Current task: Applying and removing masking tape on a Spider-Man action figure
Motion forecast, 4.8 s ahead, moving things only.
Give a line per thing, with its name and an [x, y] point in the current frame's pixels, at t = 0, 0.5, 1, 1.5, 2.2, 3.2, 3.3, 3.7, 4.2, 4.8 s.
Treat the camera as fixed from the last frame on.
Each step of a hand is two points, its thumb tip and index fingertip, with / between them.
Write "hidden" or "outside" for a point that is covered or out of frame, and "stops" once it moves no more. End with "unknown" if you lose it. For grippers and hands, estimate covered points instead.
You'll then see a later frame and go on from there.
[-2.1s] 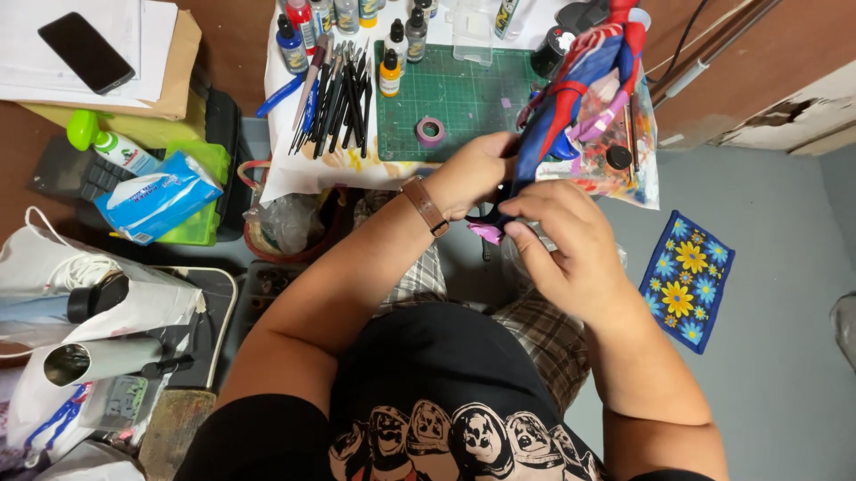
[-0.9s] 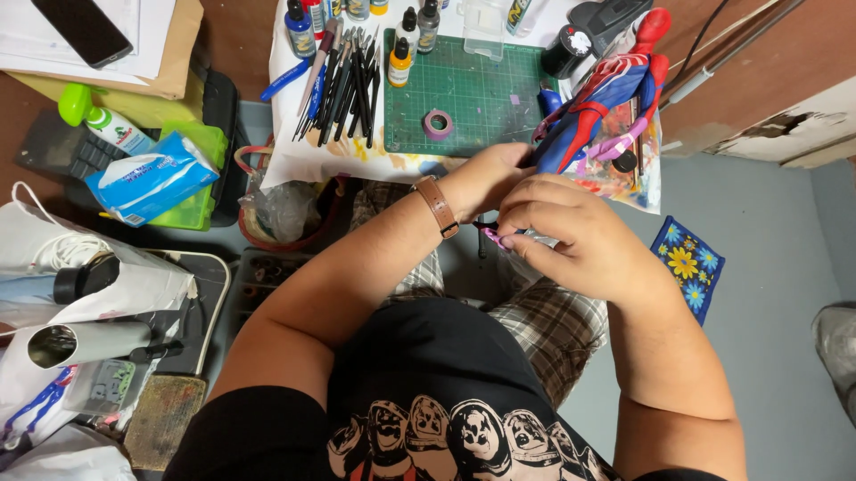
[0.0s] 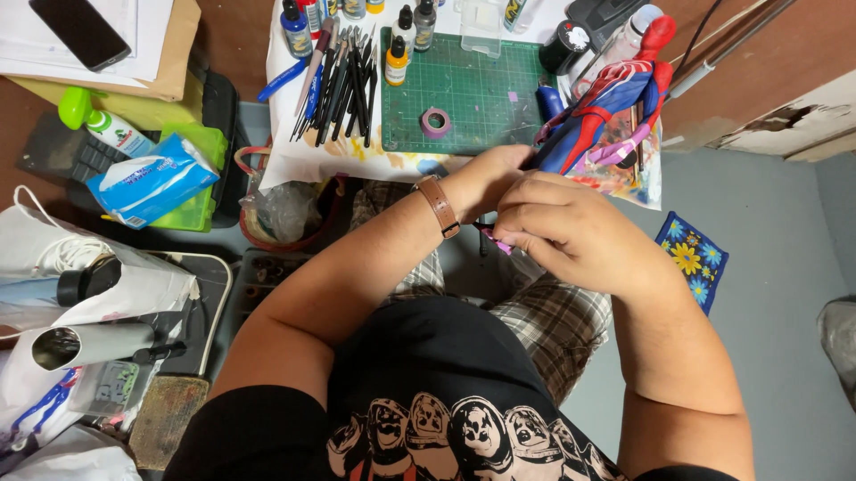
Spider-Man action figure: [591, 118] [593, 121] [593, 124] [593, 126] [593, 128] [548, 68] [544, 68] [527, 68] [502, 58] [506, 61]
left hand: [560, 177]/[558, 171] [552, 181]/[551, 177] [556, 186]/[557, 186] [556, 190]/[564, 190] [549, 174]/[552, 179] [533, 139]/[543, 131] [528, 136]/[538, 131] [520, 139]/[530, 133] [520, 126]/[530, 110] [519, 128]/[526, 107]
right hand: [495, 234]/[496, 238] [491, 234]/[493, 237] [491, 234]/[490, 235] [488, 235]/[489, 236] [486, 234]/[482, 224] [520, 249]/[524, 241] [525, 246]/[526, 239] [542, 266]/[535, 256] [540, 260]/[566, 246] [549, 258]/[538, 237]

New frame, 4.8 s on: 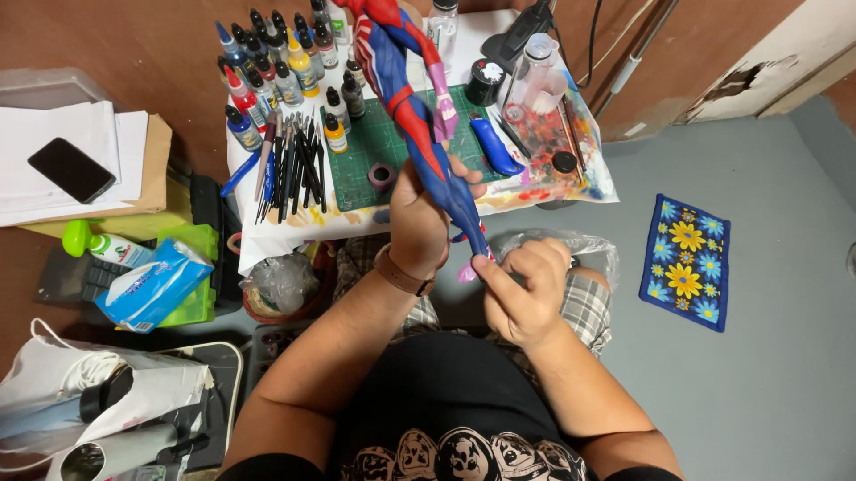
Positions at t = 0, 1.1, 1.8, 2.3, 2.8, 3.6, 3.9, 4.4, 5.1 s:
Spider-Man action figure: [409, 118] [420, 108] [424, 101] [425, 116] [421, 112] [427, 95] [413, 59] [433, 73] [404, 55]
left hand: [444, 167]/[446, 147] [448, 165]/[451, 142] [453, 162]/[457, 141] [455, 175]/[460, 167] [453, 166]/[457, 157] [449, 152]/[454, 140] [418, 116]/[412, 84] [425, 143]/[415, 106] [398, 97]/[383, 81]
right hand: [493, 278]/[477, 260] [513, 300]/[511, 268] [481, 269]/[483, 246] [498, 233]/[492, 235] [493, 242]/[493, 237] [500, 259]/[494, 238] [512, 183]/[509, 164] [459, 164]/[459, 149] [415, 111]/[417, 103]

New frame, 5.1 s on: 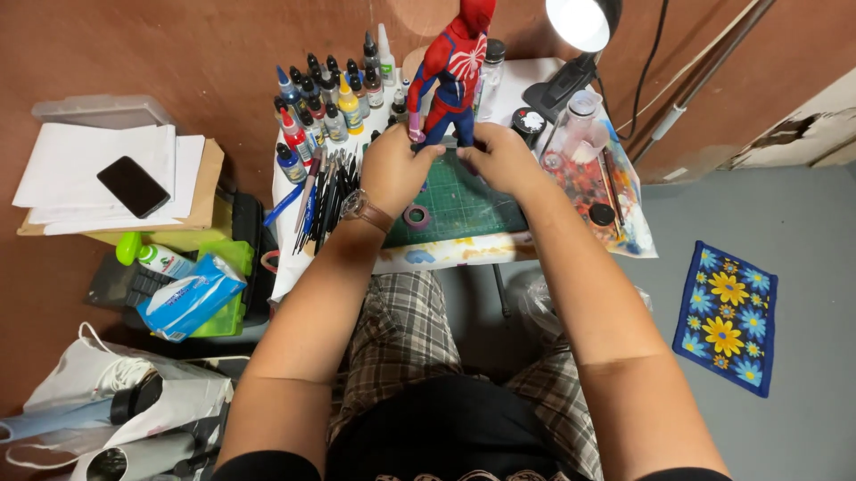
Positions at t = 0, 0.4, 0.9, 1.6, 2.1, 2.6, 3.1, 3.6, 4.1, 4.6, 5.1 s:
Spider-Man action figure: [452, 104] [440, 104] [443, 108] [441, 107] [441, 107] [441, 107] [441, 107] [441, 107] [441, 107] [446, 108] [390, 129]
purple masking tape roll: [416, 215] [416, 215] [416, 215] [446, 258] [438, 332] [426, 319] [413, 304] [465, 215] stops
strip of purple masking tape: hidden hidden hidden hidden [465, 326] [463, 331] [482, 340] [502, 349] [511, 358] [508, 337] [614, 265]
left hand: [443, 144]/[429, 128] [434, 145]/[419, 138] [426, 156]/[409, 137] [452, 268]/[446, 261] [455, 325]/[435, 337] [451, 331]/[438, 339] [427, 297]/[413, 319] [473, 225]/[463, 216] [440, 137]/[397, 79] [469, 85]/[435, 38] [330, 99]/[328, 95]
right hand: [457, 154]/[459, 146] [451, 150]/[453, 144] [450, 152]/[458, 141] [453, 266]/[455, 247] [488, 320]/[490, 325] [462, 333]/[457, 313] [459, 413]/[462, 414] [501, 351]/[491, 339] [510, 355]/[508, 354] [511, 351]/[509, 326] [573, 309]/[635, 258]

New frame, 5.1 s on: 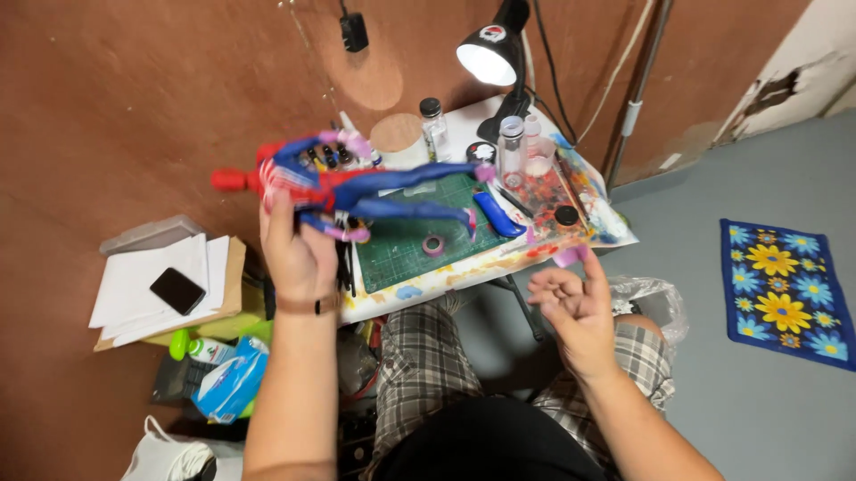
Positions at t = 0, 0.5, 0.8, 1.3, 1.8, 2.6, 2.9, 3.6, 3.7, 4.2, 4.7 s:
Spider-Man action figure: [341, 190] [347, 269] [372, 289] [481, 313] [477, 335] [479, 359] [477, 368] [463, 354] stops
strip of purple masking tape: [571, 255] [521, 239] [520, 216] [592, 231] [482, 220] [525, 223] [517, 229] [535, 274] [528, 282] [510, 268] [518, 277]
left hand: [280, 179]/[280, 177] [291, 297]/[281, 262] [328, 324]/[343, 276] [429, 345]/[426, 317] [463, 295]/[457, 271] [470, 300]/[479, 303] [471, 305]/[478, 311] [461, 275]/[475, 273] [461, 271]/[475, 267] [460, 261]/[473, 258] [462, 272]/[476, 273]
right hand: [547, 304]/[589, 244] [495, 293]/[528, 229] [470, 251]/[481, 223] [505, 243]/[517, 239] [486, 310]/[508, 217] [480, 309]/[552, 207] [478, 307]/[542, 214] [546, 273]/[551, 258] [530, 276]/[537, 262] [511, 266]/[516, 264] [523, 269]/[528, 261]

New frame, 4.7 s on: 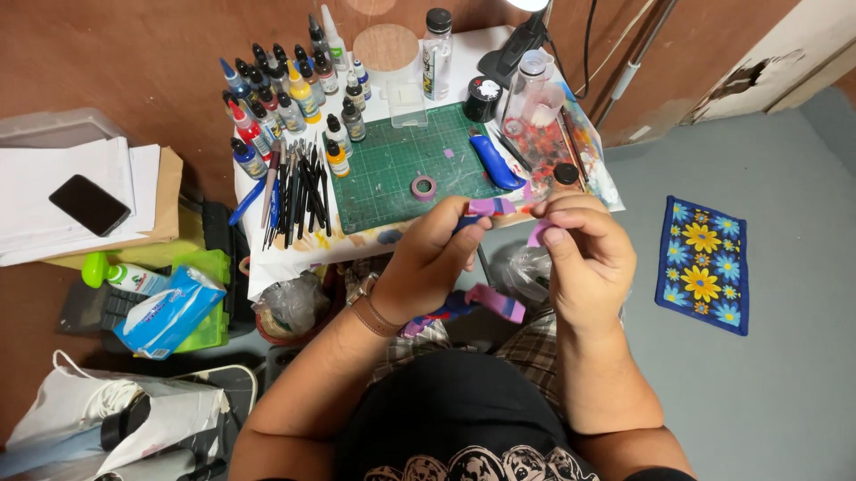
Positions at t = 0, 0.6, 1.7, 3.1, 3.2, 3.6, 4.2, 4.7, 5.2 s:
Spider-Man action figure: [452, 307] [463, 332] [468, 327] [436, 333] [423, 333] [402, 338] [405, 350] stops
strip of purple masking tape: [539, 234] [553, 259] [530, 265] [550, 269] [531, 257] [478, 260] [470, 272] stops
left hand: [479, 221]/[491, 224] [499, 257]/[500, 259] [516, 271]/[498, 251] [484, 265]/[488, 258] [477, 273]/[483, 269] [453, 292]/[464, 295] [457, 303]/[465, 296] [462, 305]/[470, 289] [461, 295]/[476, 282]
right hand: [547, 226]/[553, 217] [558, 254]/[573, 242] [534, 261]/[555, 233] [550, 270]/[565, 269] [540, 263]/[555, 264] [475, 272]/[483, 263] [467, 280]/[478, 275] [463, 276]/[470, 272] [469, 272]/[466, 269]

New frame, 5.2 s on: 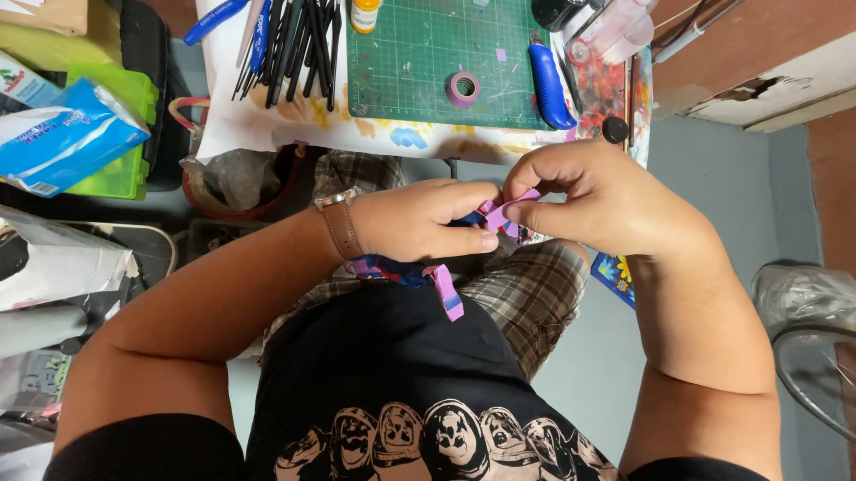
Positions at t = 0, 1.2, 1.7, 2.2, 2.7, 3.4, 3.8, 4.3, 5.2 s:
Spider-Man action figure: [411, 274] [408, 272] [403, 282] [397, 302] [392, 316] [394, 320] [397, 313] [402, 297] [406, 276]
strip of purple masking tape: [514, 204] [512, 207] [500, 226] [488, 251] [485, 262] [488, 276] [500, 266] [498, 250] [498, 218]
left hand: [488, 233]/[506, 221] [486, 220]/[485, 228] [484, 242]/[466, 244] [474, 263]/[454, 267] [468, 280]/[442, 279] [471, 290]/[451, 288] [475, 285]/[462, 278] [487, 269]/[492, 267] [487, 259]/[483, 236]
right hand: [516, 211]/[513, 207] [513, 217]/[505, 211] [513, 222]/[502, 221] [507, 242]/[505, 247] [492, 245]/[502, 253] [498, 264]/[517, 271] [503, 272]/[503, 274] [506, 261]/[506, 267] [515, 214]/[512, 221]

